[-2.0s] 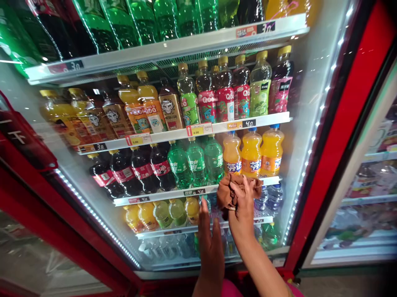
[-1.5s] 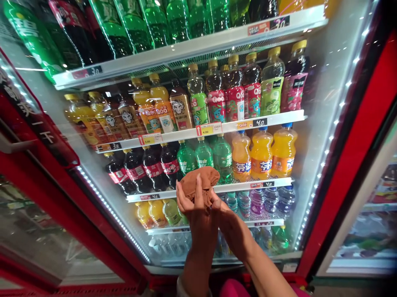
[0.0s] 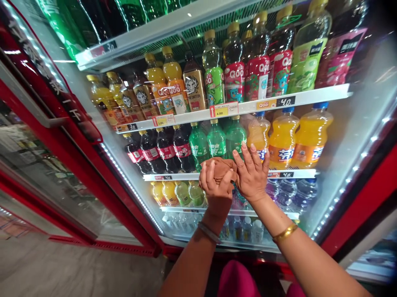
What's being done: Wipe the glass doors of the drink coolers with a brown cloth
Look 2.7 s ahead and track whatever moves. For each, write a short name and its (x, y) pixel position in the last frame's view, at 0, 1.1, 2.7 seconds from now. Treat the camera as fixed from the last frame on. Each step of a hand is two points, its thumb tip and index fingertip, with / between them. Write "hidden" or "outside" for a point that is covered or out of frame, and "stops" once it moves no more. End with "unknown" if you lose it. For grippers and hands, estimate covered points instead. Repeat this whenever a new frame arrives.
brown cloth: (220, 173) (204, 180) (166, 165)
left hand: (223, 179)/(229, 173) (207, 186)/(210, 177) (173, 177)/(167, 159)
right hand: (233, 168)/(234, 152) (217, 167)/(214, 152) (216, 170)/(213, 154)

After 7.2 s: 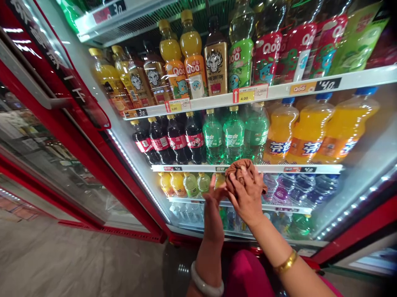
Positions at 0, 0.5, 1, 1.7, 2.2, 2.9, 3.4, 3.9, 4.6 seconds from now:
brown cloth: (244, 177) (262, 169) (274, 167) (266, 191) (294, 187) (326, 169) (339, 165) (322, 169) (325, 184)
left hand: (205, 194)/(213, 175) (235, 188)/(228, 171) (233, 185)/(229, 170) (233, 184)/(233, 172) (260, 174)/(264, 160) (261, 174)/(259, 159) (261, 175)/(262, 161) (264, 175)/(265, 161) (261, 175)/(260, 161)
right hand: (231, 188)/(229, 176) (248, 183)/(245, 171) (261, 181)/(257, 171) (264, 198)/(253, 190) (287, 195)/(277, 185) (306, 181)/(304, 166) (311, 177)/(314, 162) (304, 183)/(299, 169) (314, 193)/(308, 183)

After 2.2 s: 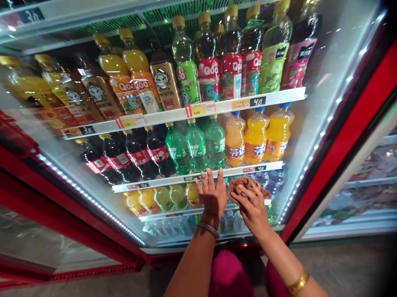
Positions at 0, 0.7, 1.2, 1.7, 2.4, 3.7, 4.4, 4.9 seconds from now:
brown cloth: (246, 191) (264, 172) (271, 168) (262, 173) (267, 184) (277, 188) (279, 196) (269, 197)
left hand: (221, 182)/(220, 170) (222, 182)/(218, 169) (222, 183)/(219, 170) (223, 183)/(221, 171) (221, 183)/(218, 170) (250, 193)/(255, 181) (246, 203)/(248, 190) (233, 203)/(233, 190)
right hand: (243, 198)/(233, 191) (253, 184)/(249, 172) (255, 180)/(255, 168) (252, 186)/(246, 175) (262, 193)/(256, 185) (270, 199)/(266, 189) (272, 204)/(271, 191) (264, 207)/(257, 195)

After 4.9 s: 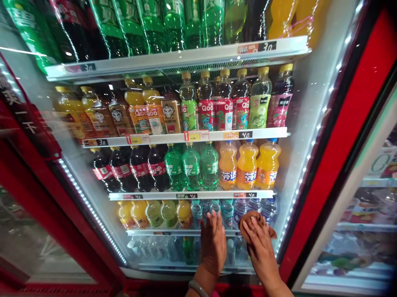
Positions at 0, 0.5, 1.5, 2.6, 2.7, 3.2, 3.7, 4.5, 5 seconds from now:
brown cloth: (254, 226) (238, 229) (210, 230) (193, 222) (189, 212) (179, 214) (167, 217) (151, 234) (149, 231)
left hand: (219, 228)/(219, 213) (204, 226)/(202, 211) (185, 227)/(185, 216) (167, 227)/(162, 215) (165, 227)/(160, 215) (159, 227)/(155, 216) (147, 229)/(140, 218) (136, 231)/(134, 217) (136, 231)/(132, 218)
right hand: (249, 237)/(242, 222) (235, 239)/(226, 224) (207, 240)/(195, 228) (189, 233)/(178, 221) (182, 225)/(172, 213) (173, 227)/(162, 217) (163, 229)/(149, 221) (146, 243)/(131, 238) (143, 240)/(129, 236)

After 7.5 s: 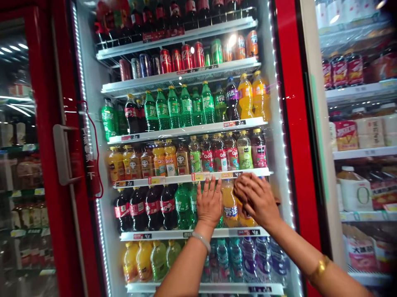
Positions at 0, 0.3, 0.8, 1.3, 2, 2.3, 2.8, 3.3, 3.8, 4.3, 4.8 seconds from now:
brown cloth: (251, 191) (240, 195) (239, 187) (225, 188) (239, 185) (257, 171) (253, 153) (256, 192) (258, 197) (256, 182) (249, 162)
left hand: (218, 193)/(220, 178) (220, 193)/(220, 178) (221, 194)/(220, 178) (224, 202)/(220, 185) (238, 192)/(240, 176) (261, 176)/(264, 161) (259, 161)/(260, 148) (255, 189)/(263, 189) (260, 201)/(266, 197) (256, 184)/(262, 176) (250, 168)/(256, 160)
right hand: (243, 195)/(236, 184) (228, 199)/(224, 190) (227, 188)/(225, 178) (221, 189)/(220, 172) (253, 169)/(248, 155) (261, 163)/(263, 148) stops

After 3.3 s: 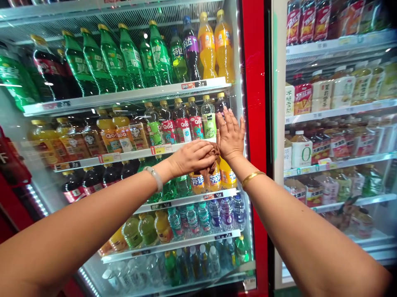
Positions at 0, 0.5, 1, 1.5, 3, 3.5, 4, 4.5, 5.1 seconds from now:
brown cloth: (208, 158) (211, 163) (209, 148) (201, 127) (191, 131) (209, 136) (204, 88) (206, 42) (178, 21)
left hand: (206, 155)/(214, 154) (213, 167)/(218, 162) (209, 151)/(215, 141) (203, 134)/(208, 124) (195, 140)/(199, 131) (206, 139)/(213, 134) (201, 94)/(207, 78) (208, 51)/(210, 30) (178, 30)/(182, 11)
right hand: (218, 129)/(218, 113) (218, 130)/(218, 113) (218, 130)/(218, 113) (217, 129)/(218, 113) (216, 131)/(218, 113) (214, 131)/(218, 111) (210, 92)/(210, 66) (210, 60)/(211, 30) (211, 64)/(208, 30)

